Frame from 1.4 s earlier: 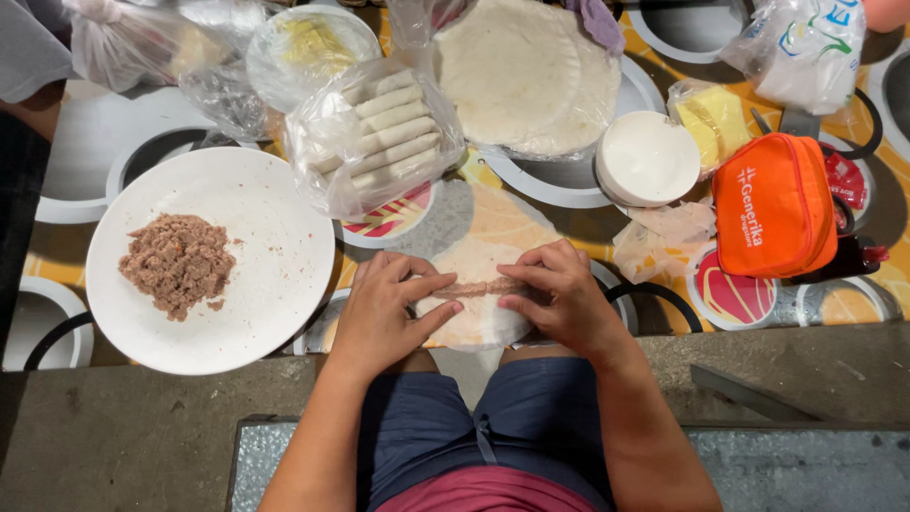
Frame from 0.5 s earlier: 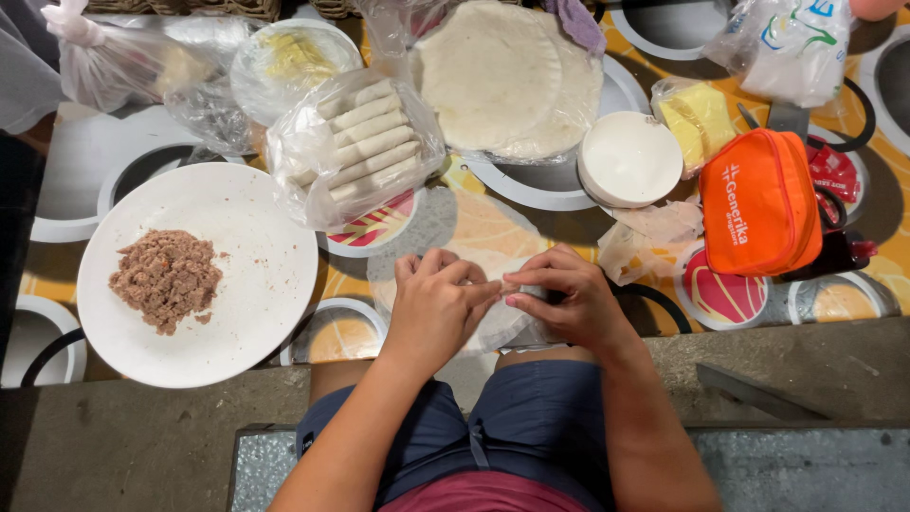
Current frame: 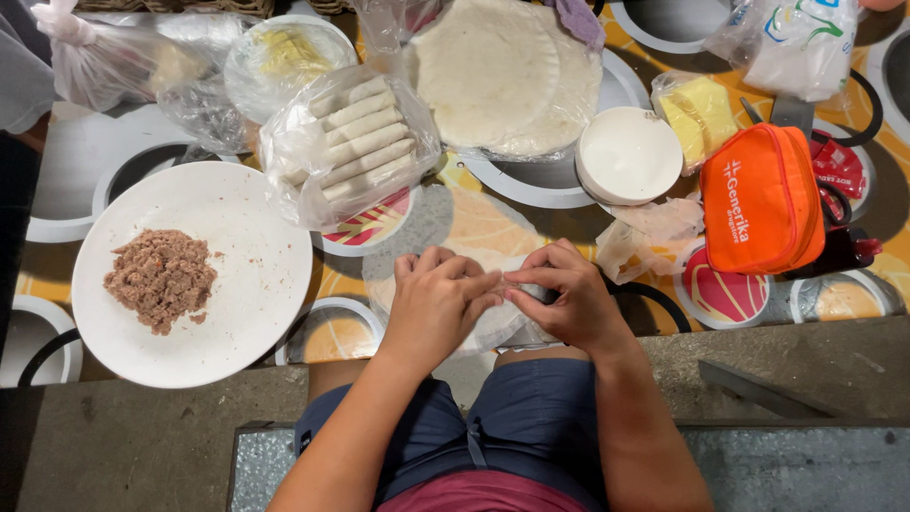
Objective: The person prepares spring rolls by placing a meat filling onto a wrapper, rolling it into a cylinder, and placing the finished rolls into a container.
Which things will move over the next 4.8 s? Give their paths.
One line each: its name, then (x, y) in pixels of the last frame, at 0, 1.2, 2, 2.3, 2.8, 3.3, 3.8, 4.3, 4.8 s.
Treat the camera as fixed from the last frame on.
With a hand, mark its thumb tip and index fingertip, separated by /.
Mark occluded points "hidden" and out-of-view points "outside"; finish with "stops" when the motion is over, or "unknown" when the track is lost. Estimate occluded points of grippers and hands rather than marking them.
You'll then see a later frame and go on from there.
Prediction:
meat-filled spring roll wrapper: (461, 277) (455, 286) (454, 266) (453, 269) (455, 268) (454, 267) (442, 263) (443, 264) (453, 260)
left hand: (496, 299)/(497, 283) (424, 341)/(417, 332) (417, 284)/(403, 245) (427, 295)/(429, 266) (430, 313)/(449, 282) (423, 301)/(447, 280) (406, 294)/(417, 271) (371, 295)/(366, 285) (401, 302)/(413, 268)
right hand: (510, 298)/(508, 276) (496, 362)/(495, 324) (488, 282)/(487, 266) (477, 299)/(470, 279) (482, 299)/(469, 283) (487, 279)/(467, 274) (461, 289)/(446, 280) (449, 298)/(389, 283) (504, 289)/(492, 271)

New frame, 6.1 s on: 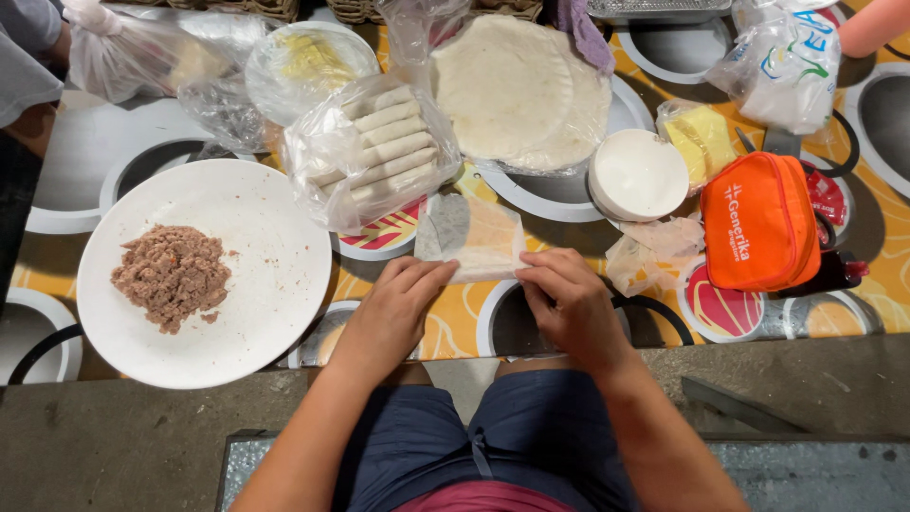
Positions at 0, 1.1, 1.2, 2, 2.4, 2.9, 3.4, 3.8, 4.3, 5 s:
meat-filled spring roll wrapper: (475, 256) (474, 259) (476, 261) (477, 268) (479, 264) (478, 278) stops
left hand: (418, 301)/(450, 258) (427, 291)/(444, 265) (423, 291)/(445, 263) (429, 268)/(441, 262) (438, 286)/(451, 255) (424, 293)/(450, 269) (502, 331)/(506, 278) stops
right hand: (527, 280)/(526, 267) (522, 265)/(515, 257) (515, 284)/(515, 261) (531, 271)/(519, 262) (529, 279)/(510, 261) (528, 290)/(513, 273) (531, 291)/(517, 275) (596, 201)/(619, 165) (534, 313)/(514, 259) (527, 232)/(540, 163)

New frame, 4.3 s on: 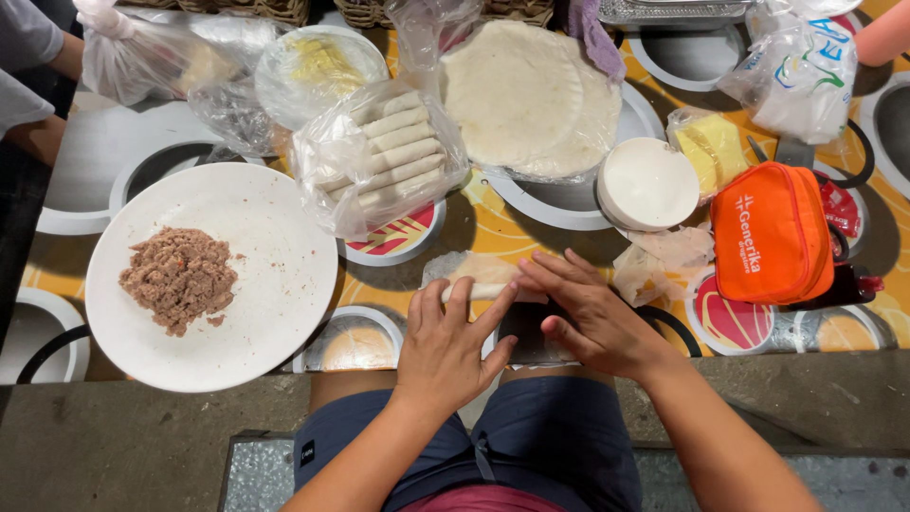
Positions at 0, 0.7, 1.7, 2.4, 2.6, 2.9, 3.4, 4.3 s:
meat-filled spring roll wrapper: (489, 289) (486, 291) (460, 291) (469, 290) (483, 293) (498, 289) (490, 277) (487, 244)
left hand: (509, 338)/(513, 284) (506, 338)/(508, 286) (511, 341)/(486, 307) (509, 341)/(493, 302) (505, 344)/(505, 291) (439, 315)/(471, 280) (445, 300)/(460, 272) (439, 267)/(453, 232)
right hand: (540, 323)/(521, 267) (534, 241)/(548, 171) (454, 307)/(419, 249) (464, 298)/(443, 235) (497, 320)/(496, 270) (537, 301)/(532, 290) (537, 292)/(520, 279) (529, 260)/(513, 241)

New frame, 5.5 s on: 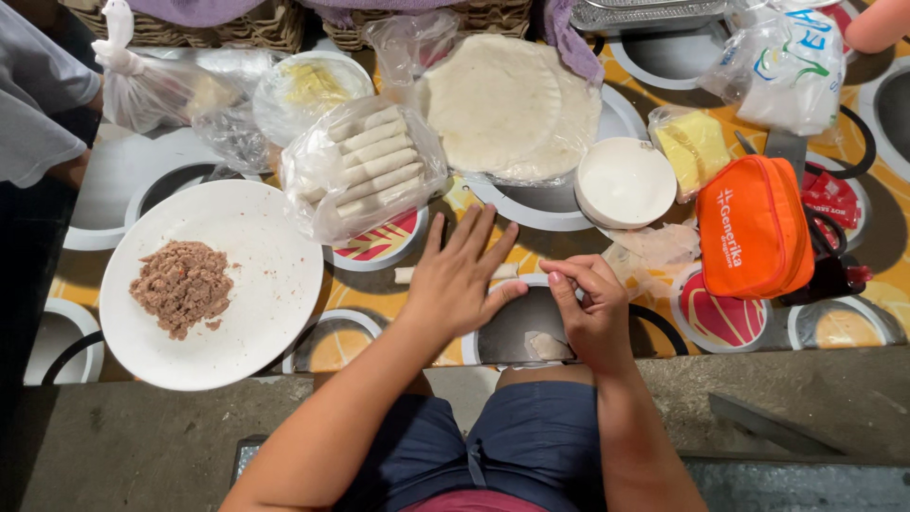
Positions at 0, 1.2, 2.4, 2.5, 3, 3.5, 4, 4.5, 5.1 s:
meat-filled spring roll wrapper: (458, 273) (427, 201) hidden hidden hidden hidden hidden hidden hidden
thin round wrapper: hidden hidden (499, 106) (501, 100) (515, 95) (555, 77) (546, 183) (471, 253) (474, 289)
left hand: (527, 287)/(508, 221) (273, 181)/(231, 160) (307, 200)/(240, 161) (342, 208)/(272, 170) (489, 132)/(497, 127) (504, 96)/(478, 78) (538, 171)/(536, 141) (413, 225)/(430, 204) (396, 277)/(412, 251)
right hand: (553, 275)/(544, 264) (447, 220)/(435, 196) (467, 161)/(466, 142) (470, 153)/(469, 141) (511, 100)/(510, 101) (636, 68)/(650, 58) (526, 136)/(532, 130) (528, 243)/(526, 210) (471, 373)/(469, 350)

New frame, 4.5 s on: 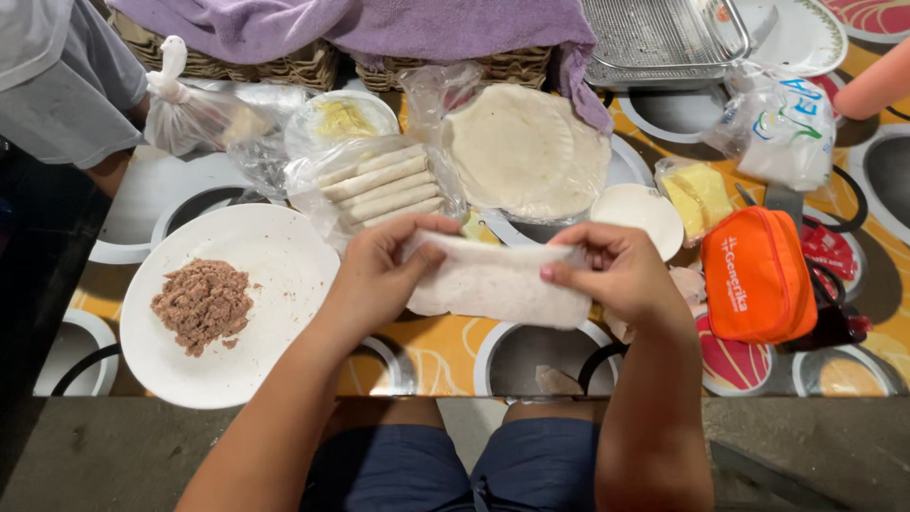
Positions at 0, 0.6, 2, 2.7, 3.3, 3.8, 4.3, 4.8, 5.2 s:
thin round wrapper: (498, 282) (495, 313) (498, 352) (512, 309) (504, 307) stops
torn wrapper scrap: (687, 286) (687, 286) (687, 286) (687, 286) (692, 289) (739, 285) (736, 318) (693, 302) (693, 302)
left hand: (441, 251)/(458, 232) (414, 300)/(431, 276) (436, 341)/(438, 323) (447, 315)/(441, 286) (480, 359)/(490, 343) (488, 384)/(497, 358) (487, 384)/(488, 373) (352, 317)/(356, 293) (437, 195)/(447, 174)
right hand: (547, 276)/(546, 245) (483, 400)/(483, 376) (584, 314)/(578, 294) (584, 306)/(594, 292) (670, 294)/(682, 280) (772, 292)/(779, 287) (769, 299)/(776, 282) (552, 320)/(551, 311) (501, 205)/(502, 197)

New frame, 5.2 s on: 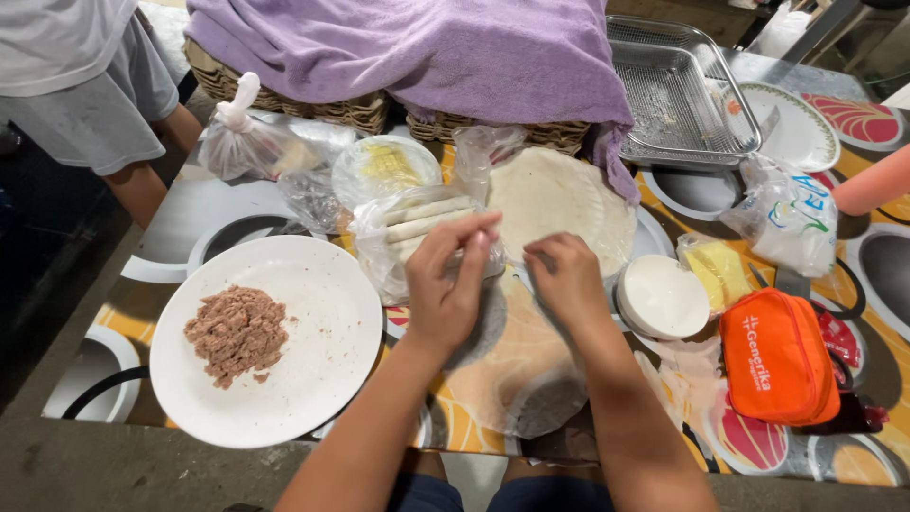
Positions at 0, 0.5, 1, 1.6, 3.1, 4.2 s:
crumpled thin wrapper: (552, 206) (554, 196) (574, 199) (630, 227) (565, 240) (538, 257)
left hand: (491, 242)/(501, 225) (469, 199)/(478, 183) (531, 201)/(540, 189) (569, 227)/(563, 186) (545, 243)/(536, 246) (545, 266)/(546, 273)
right hand: (527, 256)/(529, 249) (525, 217)/(523, 215) (591, 194)/(591, 187) (712, 200)/(697, 181) (556, 266)/(558, 231) (554, 252)/(538, 222)

